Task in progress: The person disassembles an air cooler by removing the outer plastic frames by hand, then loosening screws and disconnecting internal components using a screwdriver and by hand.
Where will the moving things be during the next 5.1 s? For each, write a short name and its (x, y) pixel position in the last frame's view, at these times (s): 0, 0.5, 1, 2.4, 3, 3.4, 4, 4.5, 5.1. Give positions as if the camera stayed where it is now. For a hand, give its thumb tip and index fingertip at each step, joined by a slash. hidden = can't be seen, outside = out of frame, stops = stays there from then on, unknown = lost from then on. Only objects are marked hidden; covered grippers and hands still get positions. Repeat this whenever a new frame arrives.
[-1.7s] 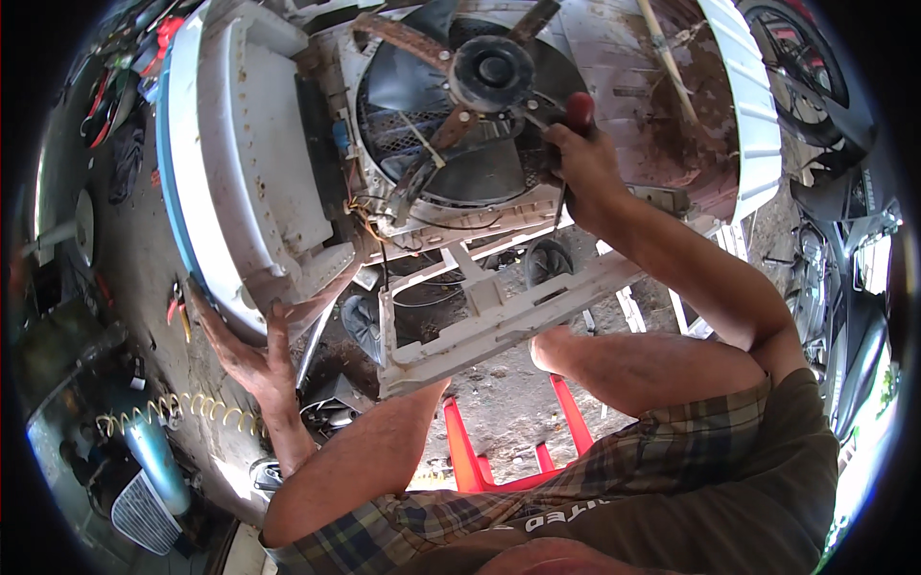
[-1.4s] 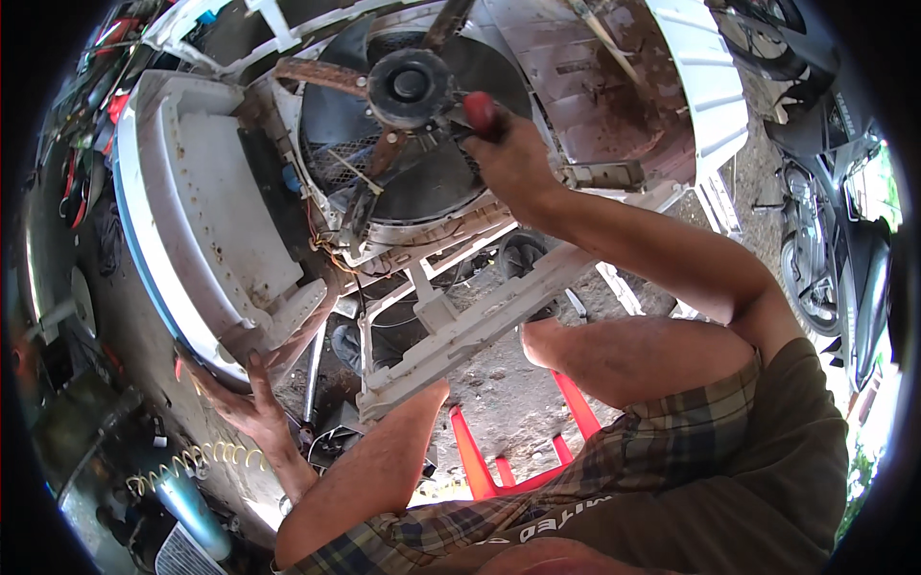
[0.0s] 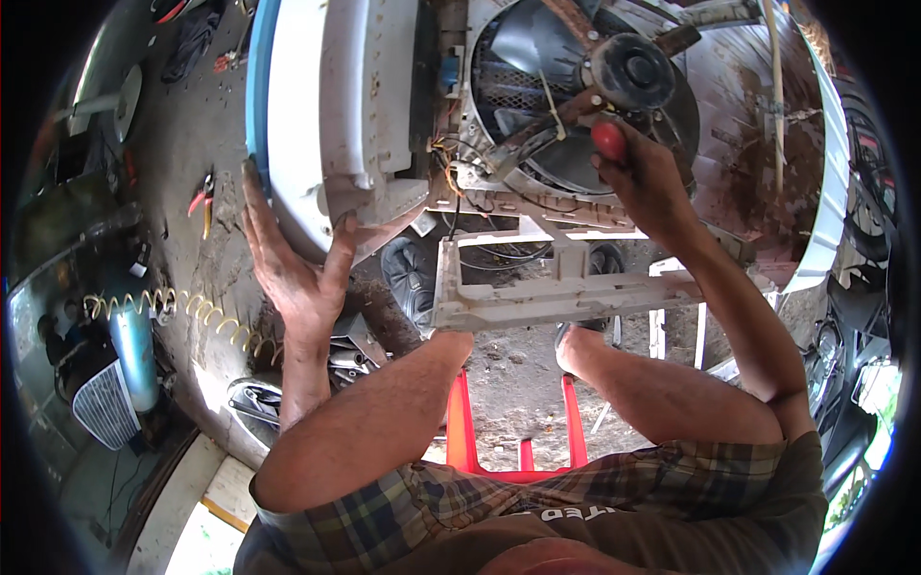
red-handled screwdriver: (610, 144) (533, 187) (519, 233) (554, 140) (548, 144) (562, 153) (573, 146) (527, 118) (490, 63)
left hand: (355, 220)/(246, 171) (355, 220)/(253, 174) (347, 221)/(242, 173) (336, 225)/(234, 171) (330, 223)/(237, 167) (328, 223)/(235, 167) (330, 227)/(231, 176) (329, 228)/(235, 176) (347, 224)/(240, 170)
right hand: (598, 165)/(597, 134) (551, 186)/(523, 143) (547, 224)/(525, 207) (537, 164)/(552, 151) (532, 165)/(545, 152) (540, 155)/(550, 144) (586, 114)/(592, 114) (581, 95)/(571, 104) (526, 76)/(528, 69)

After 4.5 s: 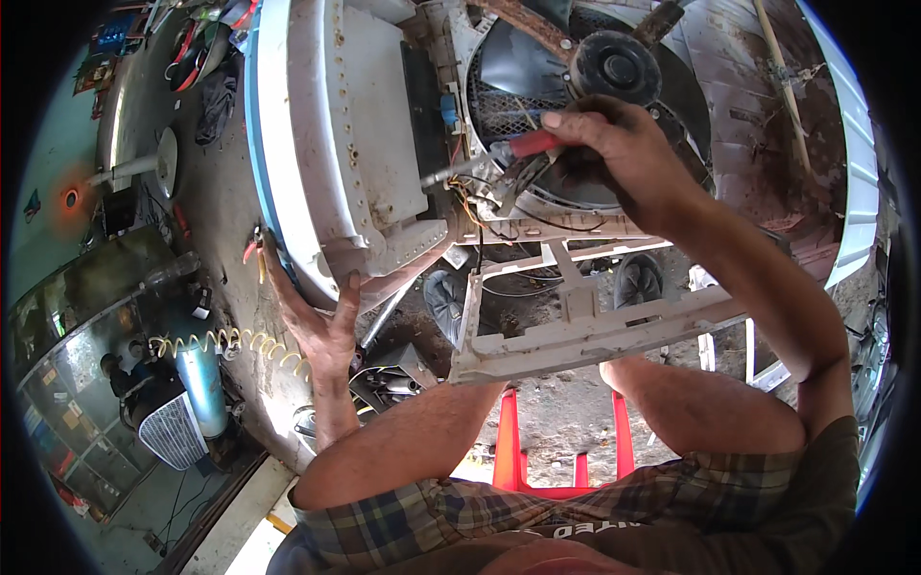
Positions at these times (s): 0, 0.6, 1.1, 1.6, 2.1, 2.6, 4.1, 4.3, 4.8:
red-handled screwdriver: (511, 151) (479, 96) (486, 92) (486, 95) (491, 96) (489, 98) (492, 95) (488, 96) (478, 98)
right hand: (555, 116)/(555, 124) (515, 102)/(516, 94) (512, 94)/(518, 90) (514, 97)/(516, 90) (516, 98)/(511, 89) (512, 100)/(513, 93) (491, 94)/(501, 79) (489, 97)/(500, 81) (482, 103)/(487, 81)

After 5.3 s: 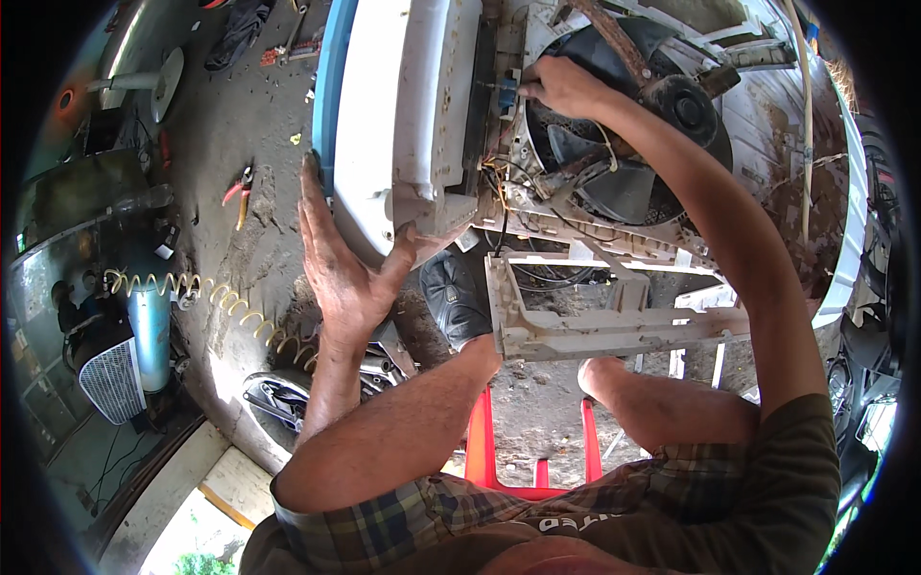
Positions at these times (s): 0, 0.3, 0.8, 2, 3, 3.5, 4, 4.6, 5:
red-handled screwdriver: (518, 89) (518, 89) (515, 90) hidden (596, 96) hidden hidden hidden hidden
small metal screw: hidden hidden hidden hidden hidden hidden hidden (477, 42) (409, 193)
right hand: (526, 98)/(537, 85) (521, 96)/(537, 84) (517, 96)/(534, 86) (512, 82)/(505, 67) (490, 84)/(485, 69) (489, 87)/(500, 79) (490, 92)/(499, 80) (488, 51)/(483, 36) (430, 229)/(433, 195)

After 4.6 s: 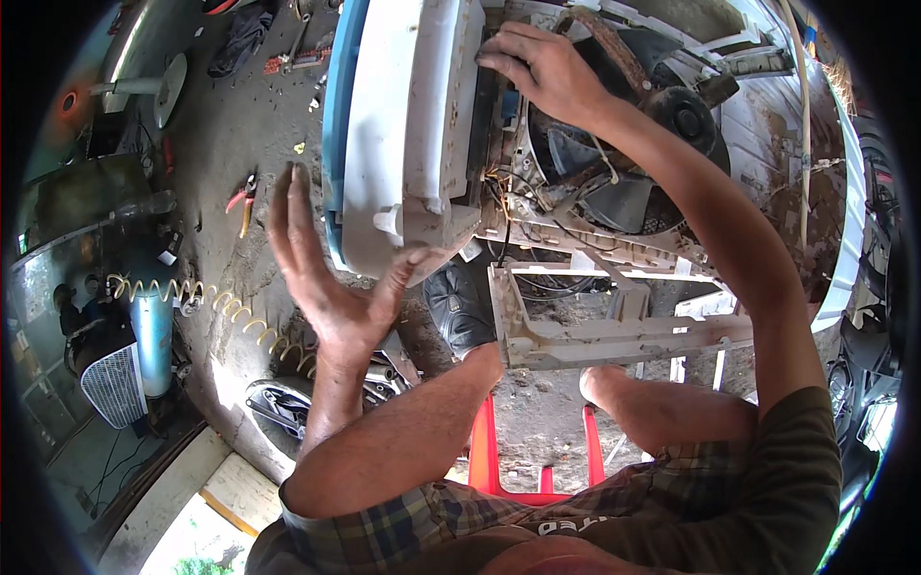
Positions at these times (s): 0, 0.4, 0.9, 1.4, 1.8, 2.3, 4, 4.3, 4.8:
red-handled screwdriver: hidden hidden hidden (630, 167) (575, 144) (521, 128) (525, 175) (525, 172) (525, 166)
small metal screw: (479, 60) (417, 210) (474, 278) (397, 245) (355, 193) (372, 262) hidden hidden hidden
left hand: (425, 242)/(306, 173) (425, 239)/(405, 192) (464, 323)/(473, 291) (387, 240)/(386, 243) (341, 205)/(334, 192) (348, 266)/(361, 244) (341, 210)/(340, 192) stops
right hand: (489, 69)/(485, 54) (437, 244)/(440, 212) (486, 333)/(500, 293) (579, 32)/(561, 70) (535, 84)/(539, 109) (533, 138)/(522, 120) (541, 185)/(527, 177) (544, 181)/(534, 172) (539, 166)/(539, 158)

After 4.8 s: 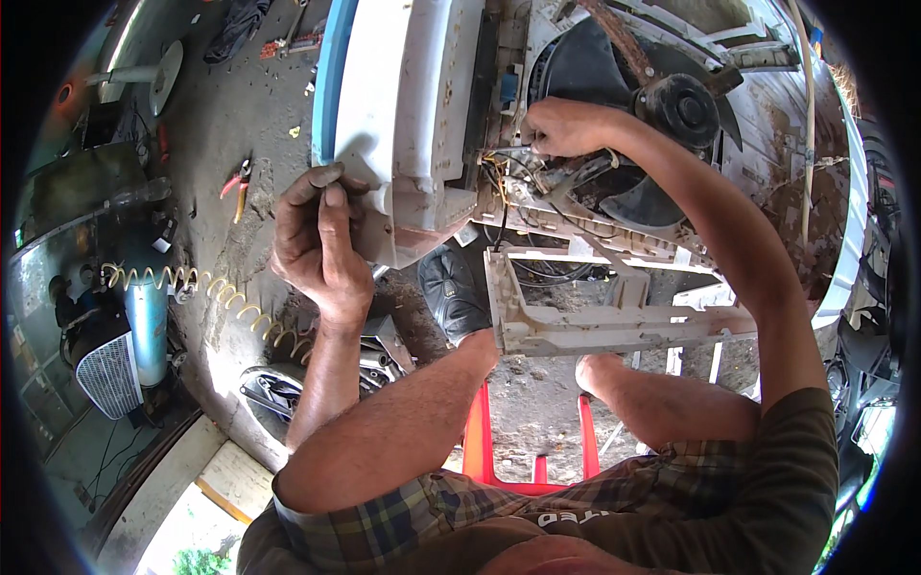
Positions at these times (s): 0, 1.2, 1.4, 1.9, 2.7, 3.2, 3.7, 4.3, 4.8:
right hand: (538, 149)/(538, 141) (543, 164)/(532, 146) stops

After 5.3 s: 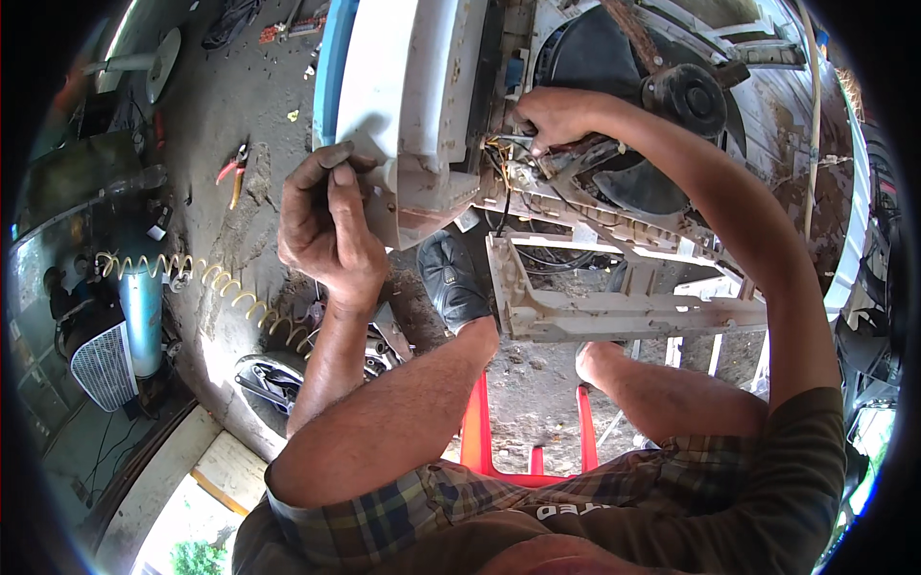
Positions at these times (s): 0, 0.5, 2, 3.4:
right hand: (535, 152)/(537, 130) (519, 147)/(532, 131) (476, 140)/(487, 126) (482, 141)/(487, 122)

